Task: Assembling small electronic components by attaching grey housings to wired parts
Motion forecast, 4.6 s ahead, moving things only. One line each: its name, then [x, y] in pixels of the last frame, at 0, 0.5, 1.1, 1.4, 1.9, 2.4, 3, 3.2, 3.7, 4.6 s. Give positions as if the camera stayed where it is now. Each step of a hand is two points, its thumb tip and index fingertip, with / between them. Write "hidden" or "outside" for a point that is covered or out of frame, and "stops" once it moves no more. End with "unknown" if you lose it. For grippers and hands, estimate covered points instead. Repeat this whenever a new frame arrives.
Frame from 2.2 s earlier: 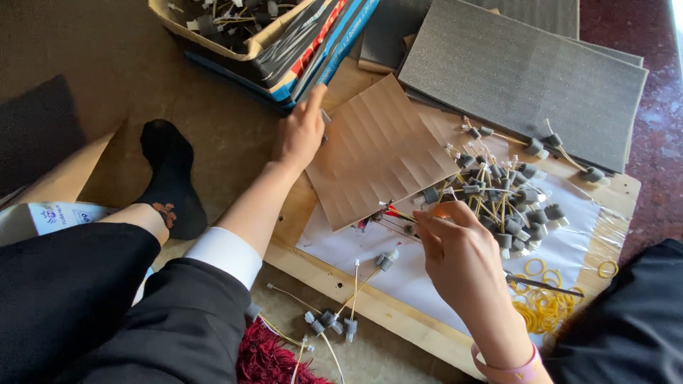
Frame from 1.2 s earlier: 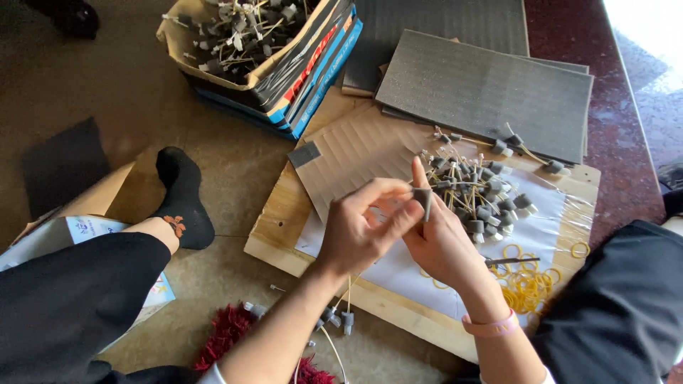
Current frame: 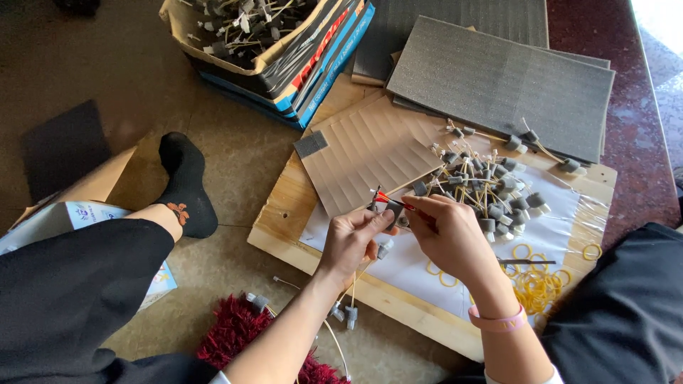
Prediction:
grey foam strip: [393, 214] [393, 209] [405, 189] [407, 203] [403, 197] [418, 206] [428, 217] hidden hidden hidden
yellow wire with connectors and foam: [397, 208] [399, 207] [417, 197] [417, 207] [414, 202] [425, 211] [438, 222] [439, 226] [465, 177] hidden
yellow wire with connectors and foam: [353, 293] [353, 293] [353, 293] [353, 293] [353, 293] [353, 293] [353, 293] [353, 293] [353, 293] [394, 192]
left hand: [391, 211]/[391, 222] [395, 204]/[391, 232] [366, 161]/[396, 185] [389, 178]/[413, 199] [397, 207]/[402, 174] [413, 224]/[424, 182] [437, 226]/[460, 202] [430, 226]/[447, 202] [397, 216]/[387, 221] [369, 169]/[370, 193]
right hand: [412, 217]/[402, 200] [410, 220]/[401, 208] [422, 213]/[417, 210] [423, 217]/[417, 218] [422, 217]/[416, 213] [429, 222]/[425, 224] [439, 232]/[439, 237] [434, 229]/[432, 238] [486, 190]/[484, 186] [408, 215]/[410, 180]

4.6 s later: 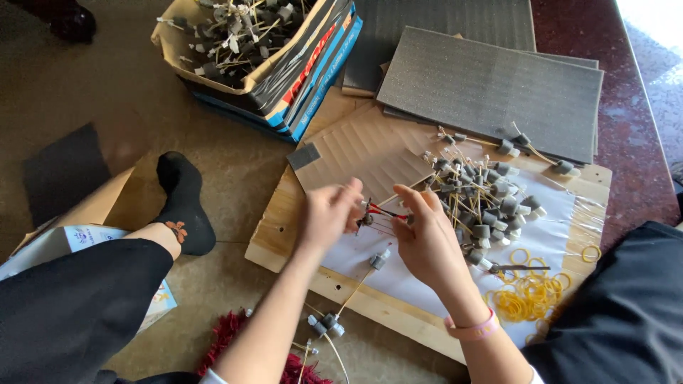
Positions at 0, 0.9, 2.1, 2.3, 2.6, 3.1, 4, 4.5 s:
grey foam strip: [312, 153] [301, 134] [380, 199] [381, 227] [381, 227] [379, 226] [387, 204] [383, 227]
yellow wire with connectors and foam: [388, 201] [391, 212] [395, 217] [389, 216] [389, 216] [387, 215] [400, 213] [396, 222]
left hand: [357, 180]/[360, 203] [292, 129]/[294, 114] [368, 196]/[371, 210] [375, 223]/[371, 238] [379, 220]/[375, 235] [375, 219]/[374, 233] [354, 192]/[387, 211] [384, 225]/[383, 205]
right hand: [397, 224]/[398, 189] [394, 225]/[396, 183] [401, 226]/[395, 187] [399, 227]/[390, 207] [399, 226]/[390, 210] [398, 225]/[390, 210] [402, 219]/[399, 218] [398, 223]/[396, 228]

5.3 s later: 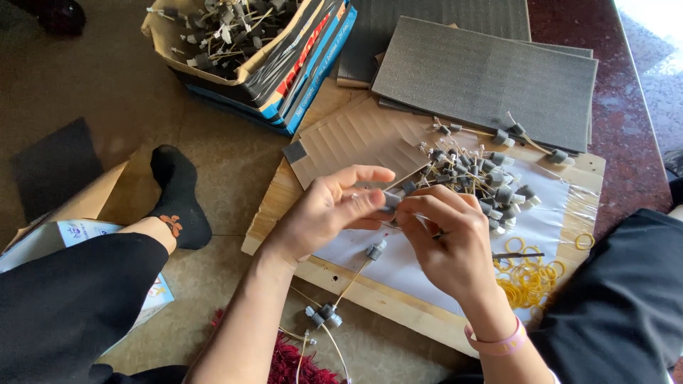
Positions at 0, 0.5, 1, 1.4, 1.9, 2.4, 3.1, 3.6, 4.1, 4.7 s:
grey foam strip: [391, 201] [403, 216] [405, 218] [412, 220] hidden hidden hidden hidden hidden hidden
yellow wire with connectors and foam: [402, 207] [413, 221] [417, 224] [420, 226] [450, 171] hidden hidden hidden hidden hidden
yellow wire with connectors and foam: [356, 275] [356, 275] [356, 275] [356, 275] [356, 275] [362, 269] [358, 259] [374, 198] [386, 204] [381, 201]
left hand: [382, 195]/[395, 175] [405, 228]/[420, 198] [410, 226]/[420, 208] [407, 222]/[416, 197] [364, 230]/[357, 240] [346, 280]/[345, 279] [340, 258]/[343, 267] [349, 182]/[349, 175] [338, 179]/[339, 177] [295, 145]/[293, 139]
right hand: [397, 209]/[397, 217] [416, 220]/[415, 231] [417, 221]/[411, 228] [417, 224]/[412, 229] [484, 184]/[478, 175] [387, 232]/[380, 237] [374, 275]/[378, 275] [394, 217]/[386, 213] [402, 213]/[387, 189] [397, 212]/[384, 178]

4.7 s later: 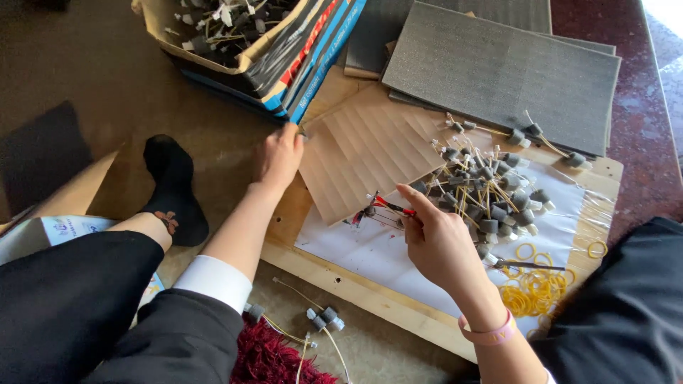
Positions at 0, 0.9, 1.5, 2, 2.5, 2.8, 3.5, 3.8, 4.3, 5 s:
grey foam strip: [301, 133] [365, 140] [436, 211] [397, 235] [393, 233] [393, 232] [397, 231] [411, 222] [406, 239] [418, 234]
yellow wire with connectors and foam: [397, 211] [396, 212] [403, 221] [408, 228] [405, 228] [405, 228] [407, 231] [429, 241] [424, 246] [439, 254]
left hand: [300, 140]/[297, 133] [355, 130]/[355, 133] [427, 207]/[421, 217] [391, 227]/[381, 237] [388, 223]/[380, 231] [385, 221]/[379, 228] [396, 230]/[374, 253] [376, 198]/[404, 217] [400, 236]/[392, 208] [396, 199]/[405, 193]
right hand: [412, 222]/[400, 184] [409, 225]/[399, 181] [402, 238]/[408, 219] [413, 232]/[407, 203] [415, 232]/[408, 203] [416, 232]/[409, 203] [412, 231]/[406, 217] [417, 228]/[412, 226] [418, 230]/[413, 230] [421, 230]/[418, 238]

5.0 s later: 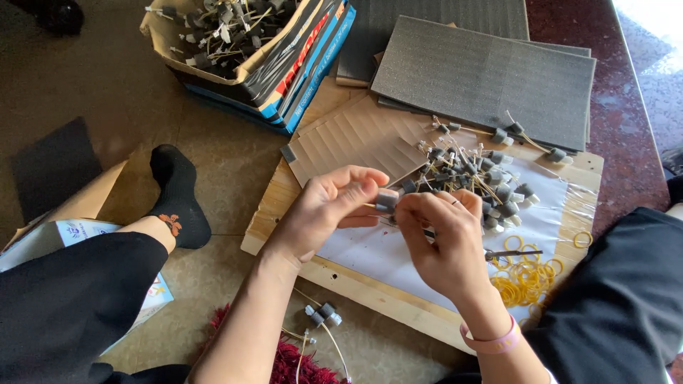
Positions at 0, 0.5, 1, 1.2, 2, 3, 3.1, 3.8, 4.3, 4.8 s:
brown backing paper sheet: [354, 153] [354, 153] [354, 153] [354, 153] [354, 153] [354, 153] [354, 153] [356, 161] [336, 169] [336, 168]
grey foam strip: [288, 154] [288, 154] [288, 154] [288, 154] [288, 154] [288, 154] [288, 154] [286, 158] [264, 151] [331, 151]
yellow wire with connectors and foam: [398, 207] [406, 209] [408, 220] [412, 216] hidden hidden hidden hidden hidden hidden
pale yellow wire with connectors and foam: [333, 340] [333, 340] [333, 340] [333, 340] [322, 360] [395, 232] [396, 225] [376, 203] [370, 193] [373, 203]
left hand: [375, 180]/[386, 178] [397, 212]/[405, 199] [398, 219]/[410, 215] [398, 213]/[413, 217] [320, 355]/[329, 340] [391, 243]/[396, 237] [392, 246]/[397, 245] [300, 167]/[291, 149] [254, 154]/[243, 140] [317, 149]/[324, 144]
right hand: [399, 208]/[397, 215] [401, 222]/[399, 212] [400, 226]/[404, 228] [403, 228]/[404, 226] [428, 209]/[415, 190] [380, 224]/[373, 216] [386, 210]/[378, 202] [381, 211]/[373, 197] [388, 210]/[375, 192] [385, 219]/[379, 190]

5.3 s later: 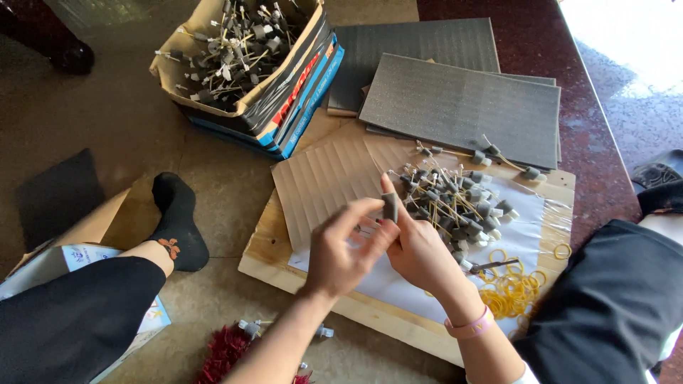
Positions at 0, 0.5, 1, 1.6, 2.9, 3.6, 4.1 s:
grey foam strip: [390, 208] [362, 226] [363, 224] [365, 221] [363, 208] [374, 209] [375, 209]
pale yellow wire with connectors and foam: [370, 219] [373, 219] [374, 219] [375, 220] [380, 215] [389, 217] [391, 218]
left hand: [395, 227]/[384, 201] [358, 225]/[360, 238] [365, 223]/[366, 236] [374, 235]/[359, 264] [340, 178]/[368, 191] [373, 218]/[380, 199] [385, 226]/[389, 183]
right hand: [393, 240]/[388, 172] [386, 233]/[386, 183] [387, 231]/[382, 187] [385, 226]/[380, 219] [384, 220]/[376, 221] [388, 220]/[385, 210] [393, 213]/[390, 217]

